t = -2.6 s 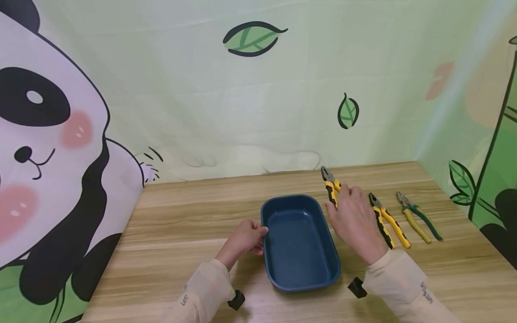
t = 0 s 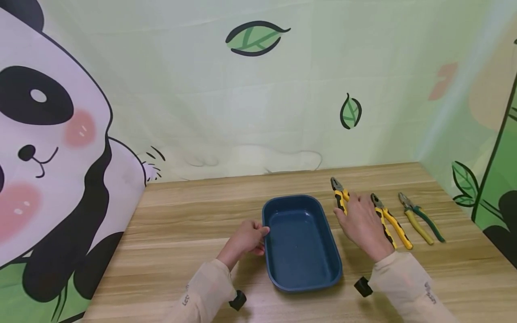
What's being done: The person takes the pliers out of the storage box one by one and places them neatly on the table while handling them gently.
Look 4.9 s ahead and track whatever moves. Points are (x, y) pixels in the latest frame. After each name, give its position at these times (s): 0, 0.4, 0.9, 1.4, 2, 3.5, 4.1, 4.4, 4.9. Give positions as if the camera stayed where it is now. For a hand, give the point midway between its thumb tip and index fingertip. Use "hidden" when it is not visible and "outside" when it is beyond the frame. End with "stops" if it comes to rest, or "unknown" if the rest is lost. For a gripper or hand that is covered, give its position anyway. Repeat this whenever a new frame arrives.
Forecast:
yellow and black pliers: (341, 196) (341, 200) (340, 203) (338, 206) (336, 209) (335, 212) stops
right hand: (333, 202) (333, 204) (331, 210) (329, 213) (328, 217) (326, 221) stops

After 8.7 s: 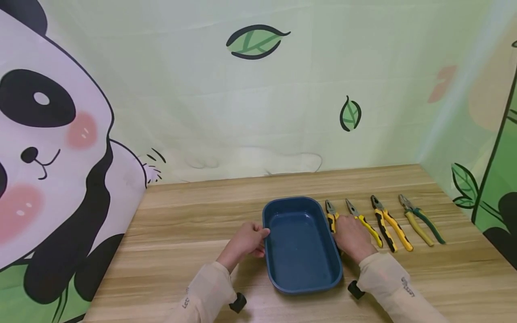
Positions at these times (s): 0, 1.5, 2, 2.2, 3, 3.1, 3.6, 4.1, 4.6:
left hand: (264, 228) (264, 228) (264, 228) (263, 228) (258, 218) (258, 216) (256, 212) (252, 208) (241, 207)
right hand: (326, 228) (326, 227) (328, 226) (328, 225) (324, 216) (323, 213) (322, 207) (319, 205) (317, 205)

